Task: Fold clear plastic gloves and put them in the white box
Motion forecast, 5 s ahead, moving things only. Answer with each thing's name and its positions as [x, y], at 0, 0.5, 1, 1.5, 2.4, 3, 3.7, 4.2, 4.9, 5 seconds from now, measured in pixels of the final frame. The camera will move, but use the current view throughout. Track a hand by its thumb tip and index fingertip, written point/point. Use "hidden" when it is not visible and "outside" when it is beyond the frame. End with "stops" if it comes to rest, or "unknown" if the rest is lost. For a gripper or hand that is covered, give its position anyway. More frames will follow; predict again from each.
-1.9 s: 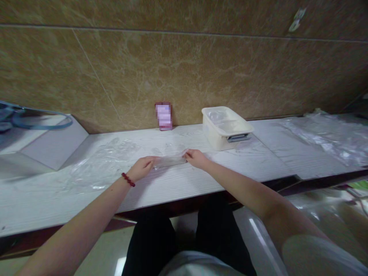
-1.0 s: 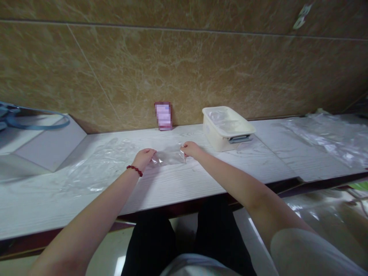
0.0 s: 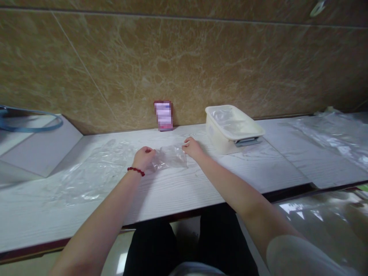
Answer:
left hand: [155, 152]/[154, 153] [157, 152]/[158, 151] [157, 158]/[152, 153] [159, 169]/[155, 150] [150, 158]/[146, 153] [153, 154]/[150, 148] [168, 164]/[169, 155] [168, 167]/[165, 153] [158, 152]/[158, 144] [165, 154]/[166, 145]
right hand: [183, 147]/[184, 143] [184, 149]/[179, 148] [183, 149]/[181, 148] [179, 158]/[177, 155] [182, 161]/[178, 156] [181, 162]/[177, 157] [172, 156]/[171, 149] [172, 159]/[175, 149] [175, 148]/[175, 141] [172, 150]/[171, 143]

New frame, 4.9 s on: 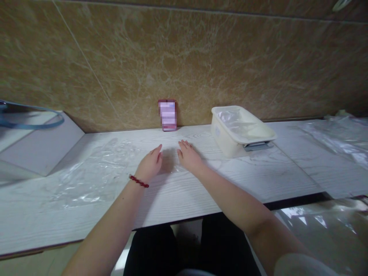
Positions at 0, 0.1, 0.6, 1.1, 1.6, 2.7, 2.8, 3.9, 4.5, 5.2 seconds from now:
clear plastic glove: [170, 160] [173, 161] [173, 160] [166, 161] [167, 161] [176, 158] [174, 158] [175, 156] [176, 156] [182, 143]
left hand: [161, 153]/[161, 145] [169, 156]/[170, 146] [173, 161]/[169, 151] [148, 161]/[153, 157] [153, 158]/[156, 152] [173, 167]/[173, 164] [179, 173]/[179, 175] [178, 168]/[177, 170] [178, 164]/[181, 160] [173, 137]/[182, 138]
right hand: [179, 150]/[180, 142] [176, 152]/[175, 144] [175, 157]/[176, 148] [173, 158]/[176, 148] [172, 159]/[175, 148] [190, 146]/[192, 138] [192, 145]/[192, 138] [187, 168]/[181, 164] [185, 162]/[181, 159] [206, 131]/[184, 141]

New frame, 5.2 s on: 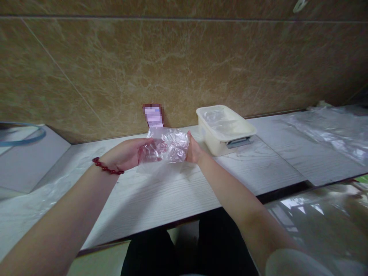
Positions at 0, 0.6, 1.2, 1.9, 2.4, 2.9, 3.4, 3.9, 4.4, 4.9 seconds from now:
clear plastic glove: [166, 146] [163, 165] [161, 165] [160, 161] [161, 158] [163, 162] [165, 160] [160, 154] stops
left hand: [153, 141]/[163, 142] [153, 161]/[160, 160] [152, 161]/[157, 156] [151, 158]/[154, 150] [152, 161]/[153, 154] [146, 158]/[151, 158] [155, 164]/[156, 160] [154, 161]/[152, 155] [154, 162]/[151, 154] [153, 162]/[152, 152]
right hand: [190, 133]/[170, 144] [171, 155]/[173, 154] [171, 159]/[172, 157] [168, 153]/[168, 151] [170, 153]/[171, 151] [176, 154]/[172, 157] [177, 154]/[173, 156] [168, 154]/[169, 143] [167, 160]/[166, 146] [172, 152]/[165, 144]

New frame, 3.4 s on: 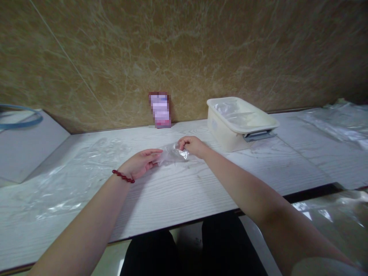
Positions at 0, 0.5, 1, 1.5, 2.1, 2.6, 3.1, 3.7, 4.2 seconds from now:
clear plastic glove: [172, 153] [166, 146] [167, 145] [167, 145] [168, 147] [169, 149] [169, 155] stops
left hand: [160, 157]/[162, 152] [161, 153]/[157, 147] [160, 154]/[157, 145] [159, 154]/[157, 144] [154, 152]/[157, 146] [159, 150]/[156, 156] [163, 152]/[160, 146] [164, 155]/[161, 149] [163, 155]/[162, 147]
right hand: [185, 147]/[180, 149] [175, 146]/[176, 134] [175, 153]/[173, 138] [180, 144]/[173, 135] [174, 150]/[169, 143] [174, 141]/[174, 143] [178, 138]/[179, 138] [159, 173]/[162, 154] [174, 146]/[178, 140]

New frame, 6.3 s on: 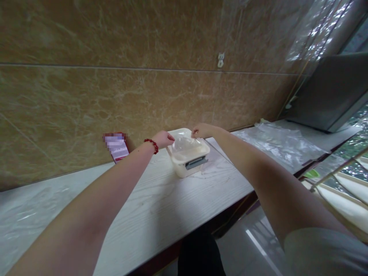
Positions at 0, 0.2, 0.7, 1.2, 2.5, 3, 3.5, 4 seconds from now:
left hand: [173, 142]/[174, 140] [176, 148]/[177, 147] [182, 159]/[177, 153] [183, 161]/[177, 156] [139, 162]/[142, 161] [112, 192]/[119, 188] [68, 241]/[80, 223] outside
right hand: [193, 137]/[193, 136] [194, 143]/[193, 143] [195, 145]/[194, 141] [198, 154]/[194, 149] [188, 135]/[187, 136] [129, 176]/[127, 177] [84, 209]/[82, 211] [32, 226]/[31, 230]

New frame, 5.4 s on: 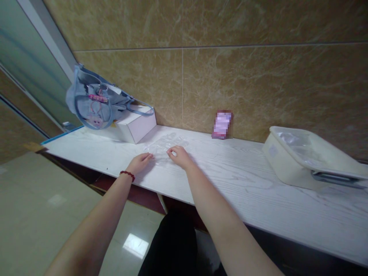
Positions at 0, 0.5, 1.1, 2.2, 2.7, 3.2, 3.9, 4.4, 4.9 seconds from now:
left hand: [153, 156]/[154, 158] [149, 156]/[146, 149] [144, 153]/[145, 152] [146, 150]/[147, 148] [148, 148]/[149, 143] [148, 145]/[147, 140] [146, 137]/[146, 137] [155, 151]/[156, 151] [159, 166]/[160, 167]
right hand: [168, 152]/[167, 154] [166, 158]/[165, 159] [165, 160]/[165, 159] [162, 164]/[159, 153] [168, 156]/[166, 145] [172, 147]/[168, 145] [174, 144]/[170, 144] [167, 156]/[168, 145] [170, 158]/[165, 150]

